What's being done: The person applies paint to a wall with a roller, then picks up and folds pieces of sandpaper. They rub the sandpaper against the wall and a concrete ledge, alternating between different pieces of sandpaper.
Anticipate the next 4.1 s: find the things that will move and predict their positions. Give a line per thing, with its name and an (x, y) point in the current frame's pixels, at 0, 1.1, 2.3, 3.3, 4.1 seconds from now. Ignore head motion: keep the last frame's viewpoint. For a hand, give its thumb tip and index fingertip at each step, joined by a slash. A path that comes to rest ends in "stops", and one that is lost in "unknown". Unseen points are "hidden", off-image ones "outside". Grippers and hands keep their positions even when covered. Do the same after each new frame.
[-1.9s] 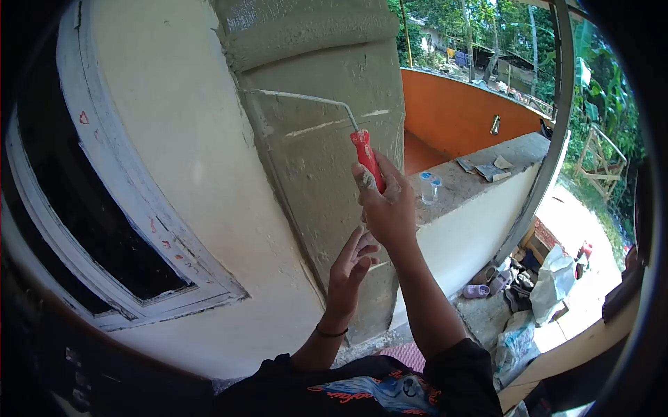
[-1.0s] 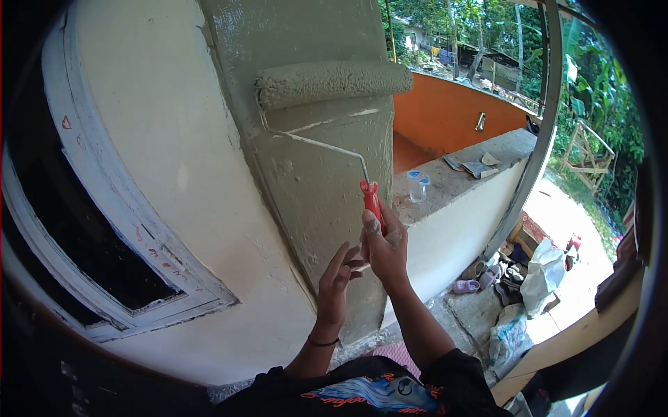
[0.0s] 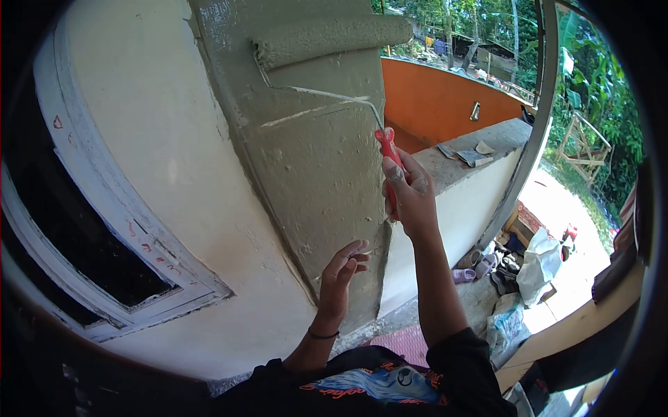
paint roller with red handle: (332, 40) (296, 111) (299, 90) (411, 289) (399, 290)
left hand: (355, 260)/(361, 241) (338, 262)/(339, 243) (332, 245)/(343, 233) (350, 306)/(355, 305) (245, 158)/(236, 148)
right hand: (389, 158)/(385, 152) (340, 234)/(347, 219) (344, 223)/(351, 208) (419, 354)/(421, 350) (412, 351)/(412, 352)

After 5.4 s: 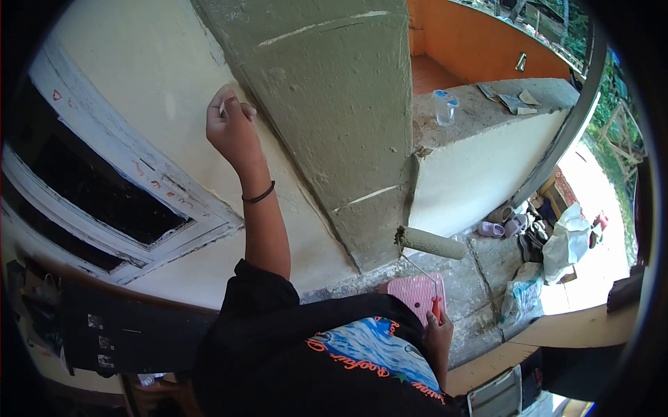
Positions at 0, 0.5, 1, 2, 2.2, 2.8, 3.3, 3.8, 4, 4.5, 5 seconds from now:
paint roller with red handle: (431, 243) (435, 243) (434, 247) (462, 283) (479, 289) (539, 369) (517, 406) (512, 392) (512, 394) (504, 389) (498, 386)
left hand: (234, 94)/(236, 90) (377, 259)/(376, 260) (414, 285)/(414, 291) (466, 322)/(464, 327) (479, 332)/(476, 336) (385, 317)/(380, 321) (380, 327)/(375, 330) (358, 332)/(356, 333) (342, 342)/(337, 340) (358, 333)/(355, 332) (345, 348)/(346, 349)
right hand: (432, 312)/(432, 319) (435, 312)/(435, 312) (421, 317)/(428, 317) (462, 347)/(470, 340) (472, 355)/(477, 352) (504, 391)/(497, 395) outside (516, 411)/(519, 413) (515, 415)/(518, 416) (512, 403)/(515, 404) (515, 391)/(520, 392)

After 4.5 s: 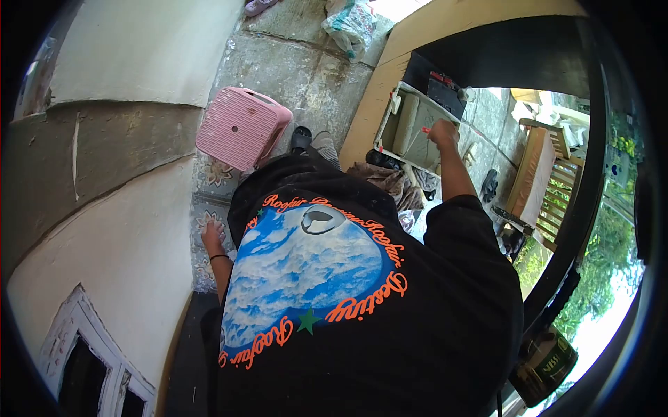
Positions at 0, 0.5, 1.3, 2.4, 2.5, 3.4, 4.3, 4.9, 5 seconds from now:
left hand: (215, 219)/(217, 218) (226, 238)/(231, 235) (270, 208)/(269, 207) (173, 60)/(174, 65) (145, 10)/(144, 16) unknown
right hand: (433, 132)/(438, 130) (424, 117)/(433, 114) (398, 158)/(408, 160) (373, 43)/(377, 45) (369, 28)/(374, 28) unknown

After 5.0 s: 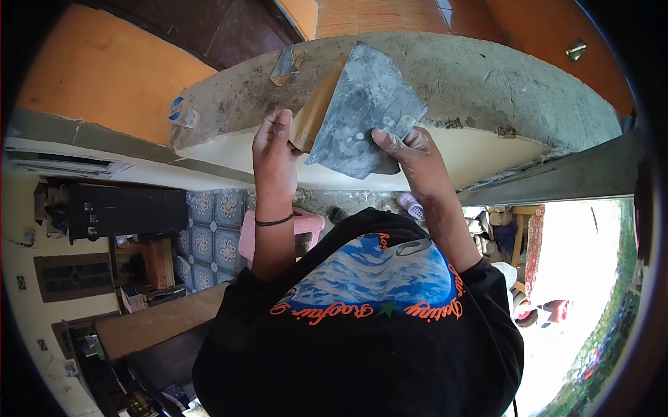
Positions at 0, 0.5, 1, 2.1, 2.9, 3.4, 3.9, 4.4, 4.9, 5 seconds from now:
large gray sandpaper sheet with brown backing: (358, 112) (360, 143) (369, 180) (331, 218) (325, 150) (322, 151) (318, 151) (311, 156) stops
small gray sandpaper piece with tan backing: hidden hidden (313, 197) (319, 185) (290, 119) (285, 121) (282, 122) (286, 129) (282, 131) (281, 131)
left hand: (285, 116)/(294, 113) (322, 160)/(329, 144) (287, 193)/(301, 179) (305, 190)/(303, 197) (194, 170)/(186, 173) (176, 149)/(178, 158) (182, 146)/(168, 150) (190, 134)/(178, 131) (180, 161)/(177, 155) (175, 163)/(172, 159)
right hand: (375, 133)/(372, 127) (373, 158)/(368, 141) (371, 192)/(375, 186) (320, 177)/(322, 171) (278, 99)/(291, 99) (271, 100)/(288, 102) (268, 103)/(284, 106) (280, 109)/(291, 112) (277, 112)/(290, 115) (274, 111)/(288, 115)

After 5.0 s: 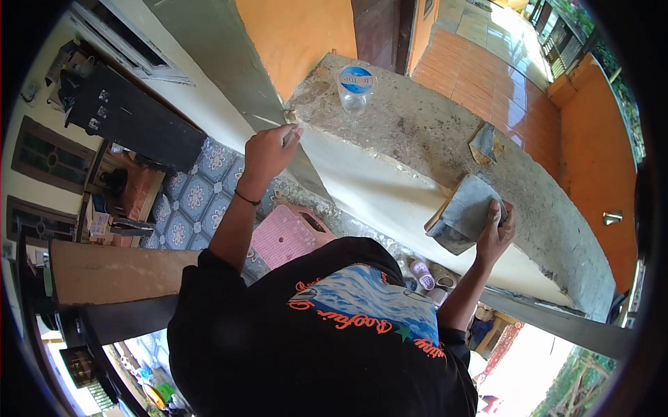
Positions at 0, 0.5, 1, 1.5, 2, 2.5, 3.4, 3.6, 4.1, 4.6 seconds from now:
large gray sandpaper sheet with brown backing: (452, 229) (449, 231) (442, 233) (442, 232) (348, 193) (337, 184) (343, 188) (341, 188) stops
small gray sandpaper piece with tan backing: (471, 206) (469, 208) (465, 209) (466, 207) (341, 168) (327, 161) (331, 165) (330, 164) stops
left hand: (306, 138)/(297, 125) (307, 136)/(286, 117) (304, 140)/(289, 112) (321, 144)/(320, 115) (296, 141)/(281, 118) (297, 141)/(283, 112) (296, 140)/(302, 113) (285, 142)/(280, 117) (291, 141)/(284, 119) (289, 138)/(265, 117)
right hand: (499, 200)/(496, 205) (496, 203)/(493, 208) (494, 198)/(491, 204) (493, 196)/(492, 202) (355, 153)/(362, 151) (339, 150)/(339, 142) (345, 151)/(344, 142) (341, 151)/(342, 144) (335, 143)/(342, 144) (336, 145)/(340, 142)

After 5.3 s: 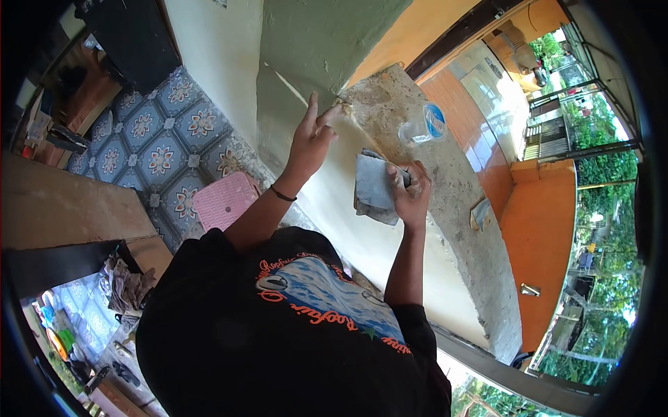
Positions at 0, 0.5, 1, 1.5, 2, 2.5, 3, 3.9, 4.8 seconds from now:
large gray sandpaper sheet with brown backing: (376, 212) (376, 211) (377, 210) (375, 211) (380, 249) (374, 241) (372, 249) (362, 221) (369, 237)
small gray sandpaper piece with tan backing: (376, 181) (375, 182) (375, 181) (374, 181) (388, 225) (397, 219) (399, 221) (376, 190) (377, 191)
left hand: (332, 129)/(314, 95) (352, 137)/(366, 119) (329, 130)/(332, 134) (334, 132)/(341, 131) (370, 177)/(391, 158) (367, 182)/(361, 188) (390, 223)/(385, 200) (362, 178)/(362, 186) (360, 181)/(350, 196)
right hand: (392, 173)/(397, 172) (393, 175)/(397, 171) (393, 177)/(397, 170) (392, 172)/(397, 171) (415, 222)/(415, 229) (428, 220)/(417, 227) (426, 223)/(422, 219) (390, 220)/(374, 217) (397, 217)/(380, 223)

